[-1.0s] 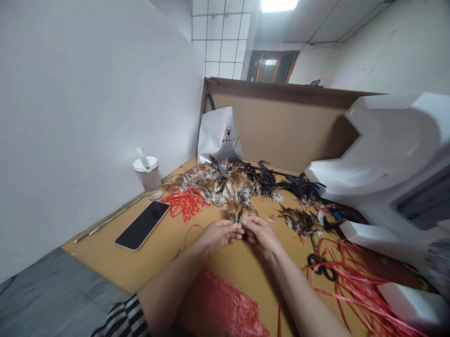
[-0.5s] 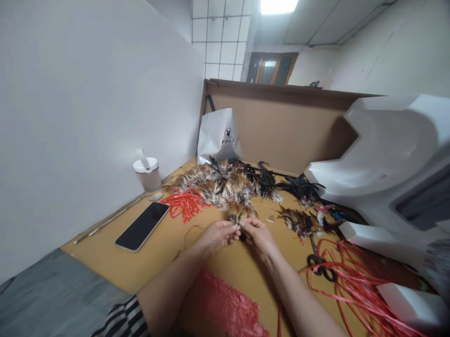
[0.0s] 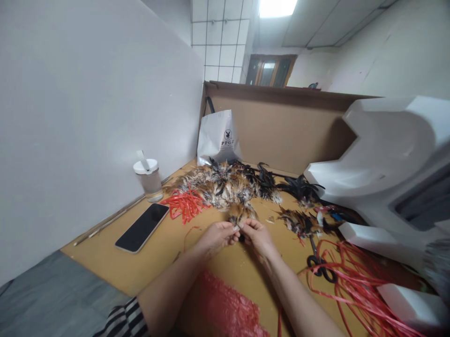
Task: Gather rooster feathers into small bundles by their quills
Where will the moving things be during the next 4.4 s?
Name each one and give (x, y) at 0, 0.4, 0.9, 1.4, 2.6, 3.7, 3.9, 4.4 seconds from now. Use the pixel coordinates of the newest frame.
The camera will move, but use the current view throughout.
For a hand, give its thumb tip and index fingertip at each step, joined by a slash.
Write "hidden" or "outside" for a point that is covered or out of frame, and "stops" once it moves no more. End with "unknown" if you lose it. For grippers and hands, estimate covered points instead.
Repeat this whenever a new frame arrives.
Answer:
bundle of brown rooster feathers: (236, 216) (235, 215) (228, 209) (224, 207) (226, 210) (235, 216) stops
left hand: (238, 228)/(238, 235) (237, 226)/(236, 234) (232, 220)/(233, 221) (227, 216)/(229, 216) (229, 219)/(230, 219) (238, 227)/(239, 228) (237, 227)/(239, 229) (239, 228)/(240, 232)
right hand: (240, 223)/(242, 228) (248, 220)/(247, 223) (257, 226)/(255, 229) (253, 224)/(254, 232) (253, 240)/(250, 242) (241, 223)/(241, 226) stops

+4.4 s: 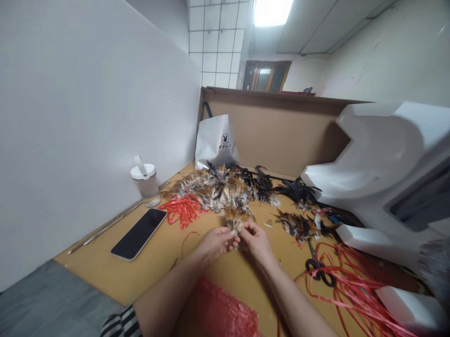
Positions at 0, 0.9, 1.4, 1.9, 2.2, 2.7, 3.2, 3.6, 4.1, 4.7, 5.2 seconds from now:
bundle of brown rooster feathers: (233, 220) (236, 220) (230, 216) (227, 212) (225, 212) (225, 211) (230, 219) (230, 217) (233, 217) stops
left hand: (237, 233)/(238, 237) (237, 232)/(237, 242) (232, 226)/(234, 234) (229, 223)/(231, 230) (228, 223)/(231, 226) (228, 223)/(230, 222) (234, 232)/(237, 231) (233, 227)/(238, 228) (233, 228)/(238, 230) (234, 228)/(237, 234) (236, 231)/(237, 240)
right hand: (238, 227)/(240, 232) (239, 228)/(243, 234) (251, 239)/(251, 245) (249, 247)/(246, 250) (248, 247)/(247, 251) (245, 236)/(246, 239) (242, 231)/(244, 234) (240, 231)/(242, 235) (241, 227)/(241, 236) (244, 223)/(248, 233) (241, 226)/(245, 234)

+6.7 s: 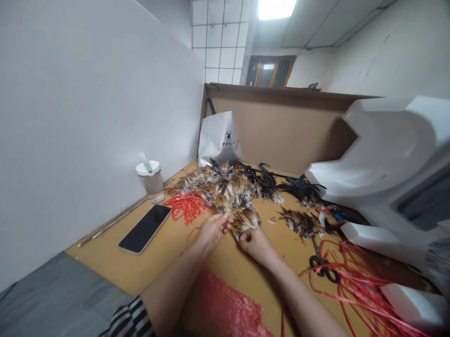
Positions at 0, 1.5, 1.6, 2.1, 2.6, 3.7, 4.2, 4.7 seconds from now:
bundle of brown rooster feathers: (225, 205) (235, 215) (236, 216) (238, 216) (242, 219) (245, 219) (229, 207) (228, 208)
left hand: (229, 216)/(230, 217) (238, 226)/(242, 230) (239, 227)/(242, 231) (240, 228)/(241, 235) (243, 232)/(244, 240) (243, 235)/(245, 243) (231, 218)/(235, 223) (231, 218)/(234, 219)

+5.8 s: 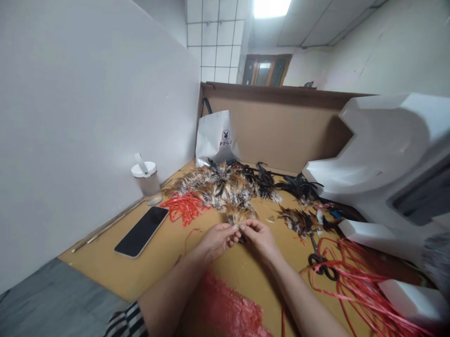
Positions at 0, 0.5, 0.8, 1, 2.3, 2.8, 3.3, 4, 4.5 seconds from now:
bundle of brown rooster feathers: (236, 216) (236, 216) (235, 215) (231, 210) (223, 206) (221, 206) (221, 206) (235, 216) (235, 215)
left hand: (237, 227)/(239, 232) (241, 229)/(242, 238) (238, 226)/(240, 234) (233, 221)/(236, 223) (227, 216)/(229, 216) (225, 215)/(227, 215) (224, 215)/(226, 214) (239, 228)/(243, 230) (239, 227)/(241, 232)
right hand: (241, 225)/(241, 227) (243, 225)/(243, 229) (243, 224)/(241, 226) (241, 226)/(241, 222) (241, 237)/(240, 238) unknown

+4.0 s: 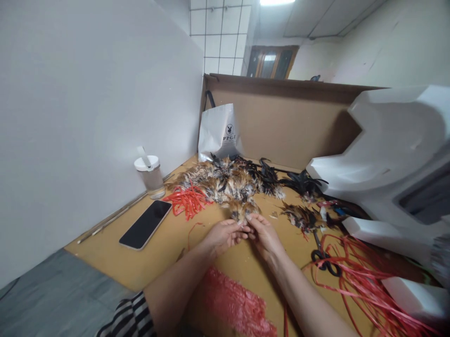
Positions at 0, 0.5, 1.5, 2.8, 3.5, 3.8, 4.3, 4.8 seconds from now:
bundle of brown rooster feathers: (238, 212) (238, 211) (245, 217) (245, 211) (189, 183) (192, 189) (233, 214) (228, 209)
short red plastic string: (191, 228) (191, 228) (191, 228) (191, 228) (191, 228) (186, 234) (243, 230) (250, 225)
left hand: (243, 223)/(246, 225) (243, 223)/(245, 227) (247, 229)/(249, 237) (242, 223)/(243, 230) (193, 193)/(194, 191) (195, 196)/(198, 194) (234, 226)/(238, 227) (230, 222)/(232, 222)
right hand: (248, 217)/(249, 219) (246, 217)/(246, 221) (247, 229)/(246, 225) (245, 219)/(247, 218) (211, 235)/(208, 230) (205, 219)/(206, 223) (249, 219)/(248, 223) (257, 218)/(255, 219)

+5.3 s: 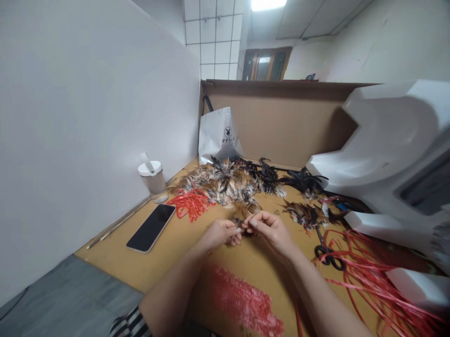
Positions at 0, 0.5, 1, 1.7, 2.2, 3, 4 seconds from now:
bundle of brown rooster feathers: (241, 216) (258, 248) (241, 214) (243, 217) (243, 220) (242, 213) (264, 253)
short red plastic string: (243, 227) (244, 241) (243, 230) (238, 233) (247, 236) (242, 230) (250, 250)
left hand: (241, 228)/(240, 237) (255, 257)/(252, 266) (240, 222)/(240, 230) (241, 227)/(241, 228) (244, 240)/(248, 245) (241, 227)/(243, 224) (249, 257)/(251, 262)
right hand: (253, 222)/(253, 226) (240, 228)/(241, 231) (249, 236)/(251, 240) (245, 239)/(239, 242) (249, 224)/(250, 230) (248, 235)/(246, 236) (253, 241)/(255, 245)

